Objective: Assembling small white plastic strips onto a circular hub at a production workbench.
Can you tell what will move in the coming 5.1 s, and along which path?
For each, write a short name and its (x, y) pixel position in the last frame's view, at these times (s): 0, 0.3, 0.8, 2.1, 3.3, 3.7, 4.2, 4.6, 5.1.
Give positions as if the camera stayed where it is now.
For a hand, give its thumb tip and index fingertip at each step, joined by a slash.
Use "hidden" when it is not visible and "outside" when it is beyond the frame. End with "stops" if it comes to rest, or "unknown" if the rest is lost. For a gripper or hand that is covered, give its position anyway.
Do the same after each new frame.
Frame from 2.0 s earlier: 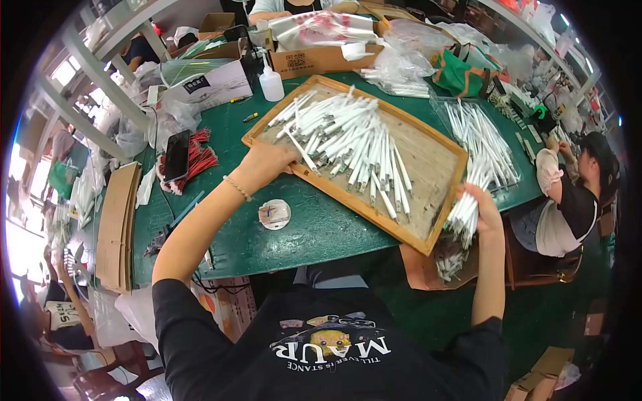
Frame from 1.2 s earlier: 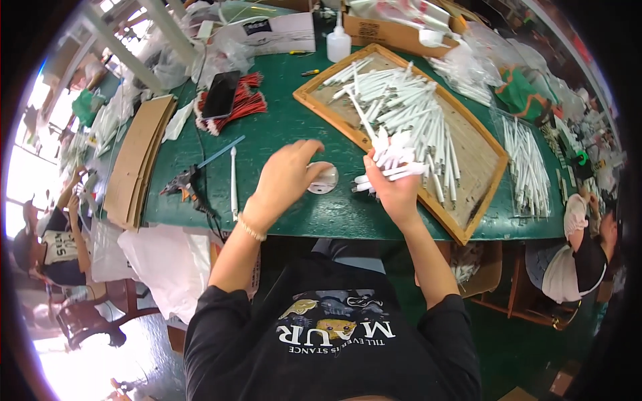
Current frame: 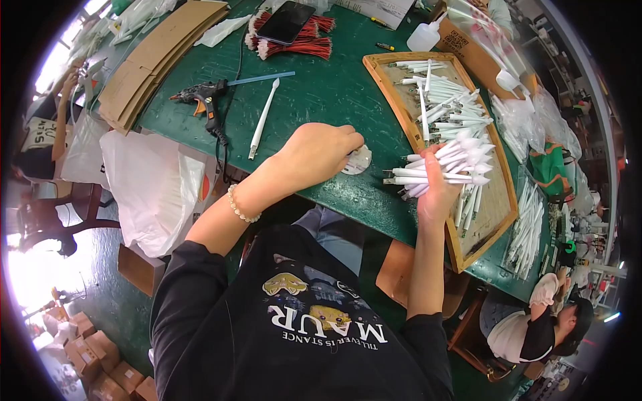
bundle of white LED candle sticks: (446, 167) (437, 161) (426, 155) (423, 154) (407, 147) (404, 148) (402, 145) stops
left hand: (347, 157)/(355, 144) (395, 186)/(392, 168) (396, 178)/(392, 168) (390, 160)/(392, 152) (332, 139)/(333, 130) stops
right hand: (427, 153)/(436, 148) (410, 152)/(417, 150) (395, 169)/(415, 137) (398, 161)/(405, 149) (386, 138)/(392, 134) (386, 133)/(390, 133) (381, 132)/(387, 133) (379, 132)/(385, 134) unknown

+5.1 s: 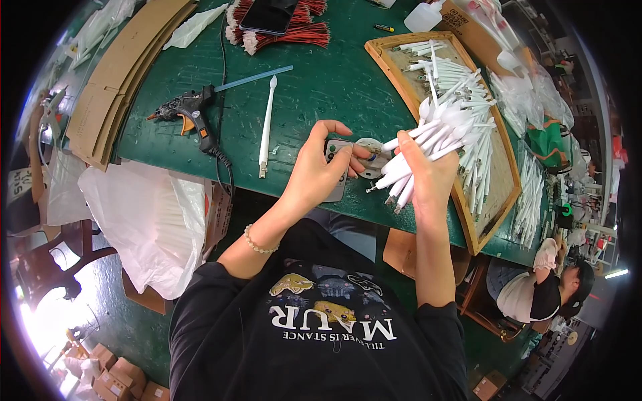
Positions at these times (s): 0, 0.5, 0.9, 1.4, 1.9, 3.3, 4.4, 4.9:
bundle of white LED candle sticks: (424, 147) (424, 146) (425, 145) (427, 146) (426, 146) (435, 138) (428, 145) (425, 141)
small white remote control: (335, 171) (336, 172) (336, 171) (336, 171) (336, 171) (353, 170) (338, 176) (337, 177)

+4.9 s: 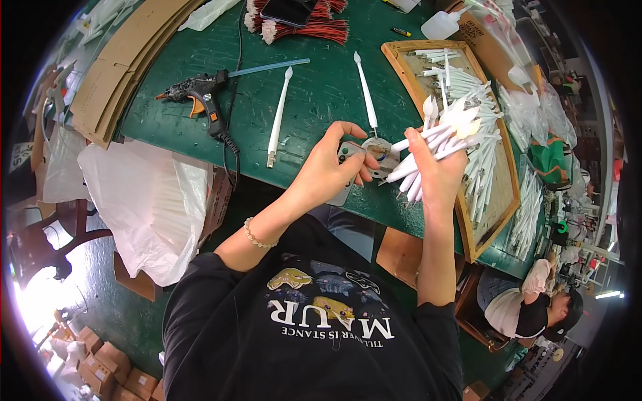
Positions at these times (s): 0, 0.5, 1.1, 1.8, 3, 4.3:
bundle of white LED candle sticks: (435, 145) (432, 135) (443, 146) (447, 158) (454, 158) (443, 148)
small white remote control: (345, 173) (344, 173) (363, 177) (368, 182) (346, 173) (346, 175)
left hand: (363, 153)/(362, 138) (361, 154)/(361, 139) (386, 186)/(385, 161) (387, 188)/(390, 163) (363, 151)/(362, 135) (361, 155)/(361, 141)
right hand: (410, 133)/(417, 132) (409, 123)/(416, 121) (429, 130)/(430, 125) (435, 142)/(438, 135) (438, 139)/(449, 132) (419, 134)/(429, 126)

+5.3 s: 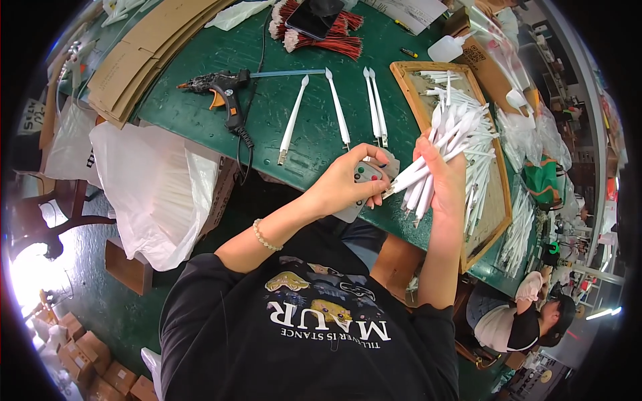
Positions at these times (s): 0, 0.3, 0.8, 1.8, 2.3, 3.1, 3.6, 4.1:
bundle of white LED candle sticks: (437, 152) (438, 162) (440, 166) (430, 162) (425, 134) (438, 164) (429, 155) (422, 150)
white LED candle stick: hidden hidden hidden hidden (386, 110) (352, 95) stops
left hand: (388, 184)/(385, 165) (386, 179)/(382, 166) (365, 168)/(365, 155) (367, 168)/(367, 155) (371, 170)/(371, 158) (379, 177)/(377, 161) (367, 171)/(367, 154) (368, 170)/(368, 155)
right hand: (423, 139)/(424, 133) (423, 153)/(425, 145) (418, 153)/(425, 150) (407, 148)/(412, 147) (404, 118)/(411, 125) (417, 147)/(422, 146) (407, 142)/(414, 143) (400, 140)/(410, 139)

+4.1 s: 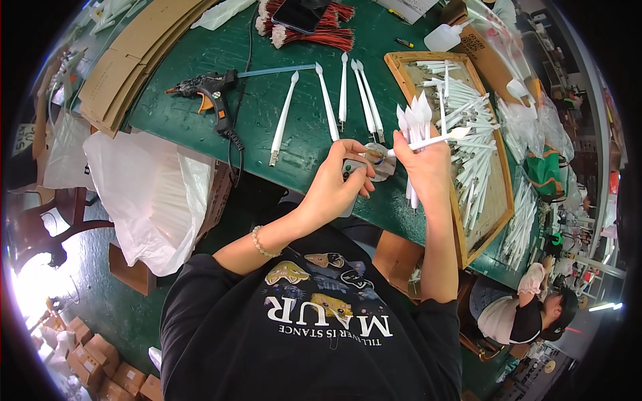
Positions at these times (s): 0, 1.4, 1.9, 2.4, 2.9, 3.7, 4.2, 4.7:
bundle of white LED candle sticks: (419, 145) (404, 118) (421, 114) (451, 153) (458, 167) (444, 160) (431, 158) (432, 151)
round white hub: (376, 162) (380, 169) (380, 169) (380, 169) (385, 172) (380, 168) stops
small white remote control: (349, 186) (353, 175) (350, 160) (377, 188) (349, 181) (345, 178) stops
white LED candle stick: hidden (387, 120) (349, 113) (383, 88) stops
left hand: (363, 168)/(362, 152) (381, 160)/(384, 139) (376, 137)/(379, 120) (406, 194)/(404, 176) (376, 165)/(375, 152) (361, 159)/(361, 144) stops
right hand: (396, 135)/(406, 134) (369, 113)/(382, 101) (389, 92)/(397, 97) (459, 119)/(448, 125) (453, 138)/(447, 140) (429, 136)/(430, 137) (422, 129)/(423, 138) (422, 124)/(424, 132)

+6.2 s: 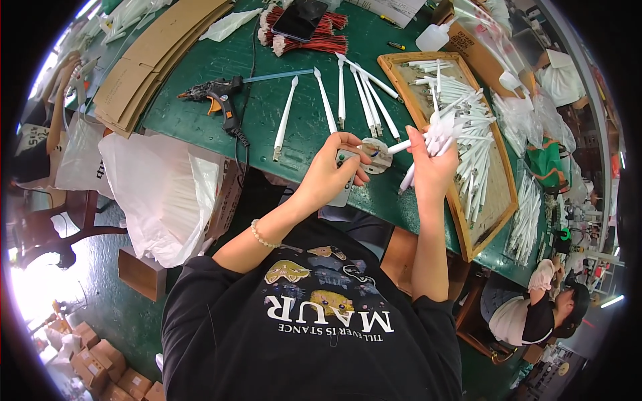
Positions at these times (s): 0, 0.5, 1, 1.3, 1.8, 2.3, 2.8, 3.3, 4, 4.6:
bundle of white LED candle sticks: (431, 145) (422, 138) (418, 133) (419, 132) (415, 129) (417, 128) (418, 127) (419, 127) (415, 109) (402, 100)
small white remote control: (343, 178) (342, 179) (342, 178) (341, 179) (342, 179) (343, 179) (343, 179) (343, 180) (342, 178) (355, 129)
right hand: (412, 130)/(424, 131) (401, 123)/(418, 122) (395, 121)/(412, 116) (396, 121)/(413, 116) (392, 119)/(409, 112) (395, 118)/(409, 110) (395, 117)/(409, 115) (397, 117)/(409, 113) (388, 96)/(396, 94) (376, 94)/(387, 101)

